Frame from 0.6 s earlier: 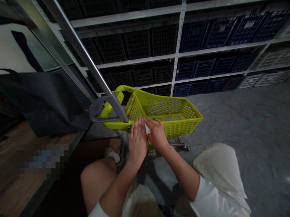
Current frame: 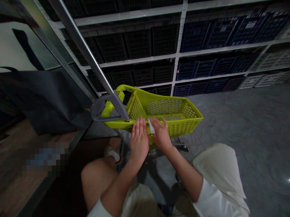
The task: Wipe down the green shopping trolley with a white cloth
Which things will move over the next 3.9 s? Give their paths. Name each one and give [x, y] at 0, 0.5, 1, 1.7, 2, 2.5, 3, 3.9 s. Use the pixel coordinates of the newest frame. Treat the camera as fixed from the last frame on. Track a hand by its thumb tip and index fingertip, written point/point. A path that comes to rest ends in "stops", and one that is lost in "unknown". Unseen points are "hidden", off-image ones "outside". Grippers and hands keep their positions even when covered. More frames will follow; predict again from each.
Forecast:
white cloth: [151, 127] [175, 125] [173, 120] [165, 123] [146, 125] [166, 123] [168, 124] [166, 123]
right hand: [158, 132]/[150, 119] [180, 131]/[173, 118] [174, 120]/[172, 120] [167, 125]/[162, 119] [152, 130]/[145, 120] [169, 129]/[163, 119] [173, 132]/[166, 121] [168, 131]/[162, 119]

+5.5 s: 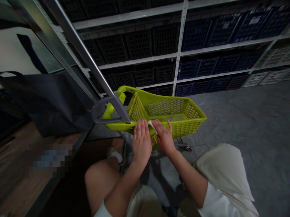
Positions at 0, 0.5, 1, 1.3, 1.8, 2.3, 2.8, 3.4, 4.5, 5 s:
white cloth: [152, 125] [151, 128] [164, 124] [155, 124] [150, 129] [160, 125] [177, 124] [170, 124] [152, 125] [146, 127]
right hand: [161, 134]/[151, 122] [156, 134]/[146, 122] [168, 132]/[162, 120] [164, 134]/[154, 122] [155, 135]/[146, 122] [166, 134]/[159, 120] [179, 133]/[173, 120] [174, 134]/[167, 120] [161, 134]/[152, 121] [151, 133]/[143, 121]

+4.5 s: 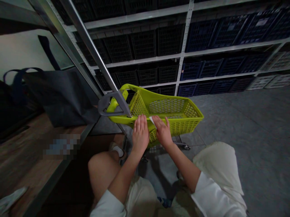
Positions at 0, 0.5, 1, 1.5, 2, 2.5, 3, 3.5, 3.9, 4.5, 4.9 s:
white cloth: [152, 121] [147, 123] [166, 121] [182, 120] [191, 120] [189, 121] [171, 120] [168, 117] [190, 120] [192, 120] [170, 119]
green shopping trolley: [154, 115] [152, 115] [152, 113] [151, 113] [149, 113] stops
left hand: [147, 128]/[145, 116] [145, 128]/[143, 116] [162, 128]/[165, 113] [165, 129]/[170, 116] [163, 130]/[168, 116] [163, 130]/[168, 116] [162, 130]/[167, 116] [163, 131]/[166, 117] [163, 131]/[166, 117] [168, 129]/[166, 116] [168, 129]/[165, 116]
right hand: [160, 130]/[152, 118] [150, 128]/[144, 117] [173, 128]/[165, 118] [186, 127]/[180, 116] [194, 126]/[189, 116] [193, 129]/[188, 117] [179, 130]/[172, 118] [174, 129]/[167, 118] [192, 128]/[188, 117] [195, 128]/[190, 117] [178, 130]/[170, 118]

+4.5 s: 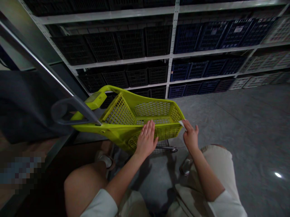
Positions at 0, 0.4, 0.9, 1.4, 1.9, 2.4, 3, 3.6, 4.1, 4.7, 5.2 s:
white cloth: [182, 124] [159, 125] [156, 124] [176, 125] [178, 125] [154, 126] [157, 125] [161, 125] [182, 126] [180, 125] [163, 125]
left hand: [157, 137]/[154, 122] [157, 137]/[154, 122] [157, 138]/[154, 123] [157, 138]/[154, 123] [154, 137]/[152, 123] [152, 137]/[151, 123] stops
right hand: [185, 132]/[179, 121] [167, 137]/[159, 124] [163, 136]/[156, 123] [179, 134]/[174, 121] [182, 134]/[175, 122] [162, 135]/[153, 124] [158, 134]/[151, 124] [166, 136]/[160, 123] [184, 133]/[179, 122] [184, 134]/[178, 122] [171, 136]/[163, 124]

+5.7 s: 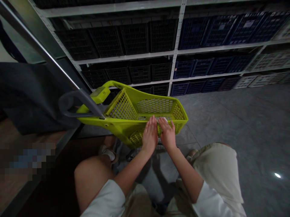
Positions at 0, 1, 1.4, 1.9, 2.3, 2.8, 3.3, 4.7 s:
white cloth: [162, 121] [183, 122] [161, 122] [168, 121] [185, 122] [167, 122] [159, 120] [163, 122]
right hand: [166, 132]/[158, 120] [186, 130]/[181, 118] [168, 133]/[160, 121] [172, 131]/[167, 119] [188, 130]/[182, 119] [174, 131]/[166, 120] [165, 132]/[157, 120] [172, 133]/[164, 120]

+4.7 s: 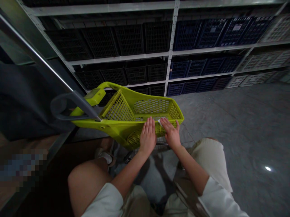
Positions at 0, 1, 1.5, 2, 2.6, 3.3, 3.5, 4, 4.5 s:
white cloth: [160, 122] [176, 121] [179, 122] [156, 122] [161, 121] [172, 123] [157, 121] [177, 123] [178, 123]
left hand: [154, 132]/[154, 120] [154, 133]/[155, 119] [154, 133]/[155, 120] [154, 133]/[154, 120] [154, 133]/[154, 120] [154, 132]/[154, 120] [154, 132]/[154, 120] [160, 133]/[155, 120] [155, 134]/[154, 120]
right hand: [168, 133]/[160, 120] [179, 128]/[174, 117] [182, 129]/[176, 117] [163, 131]/[155, 120] [166, 130]/[160, 119] [174, 130]/[170, 119] [161, 132]/[153, 121] [177, 129]/[173, 118] [182, 129]/[176, 119]

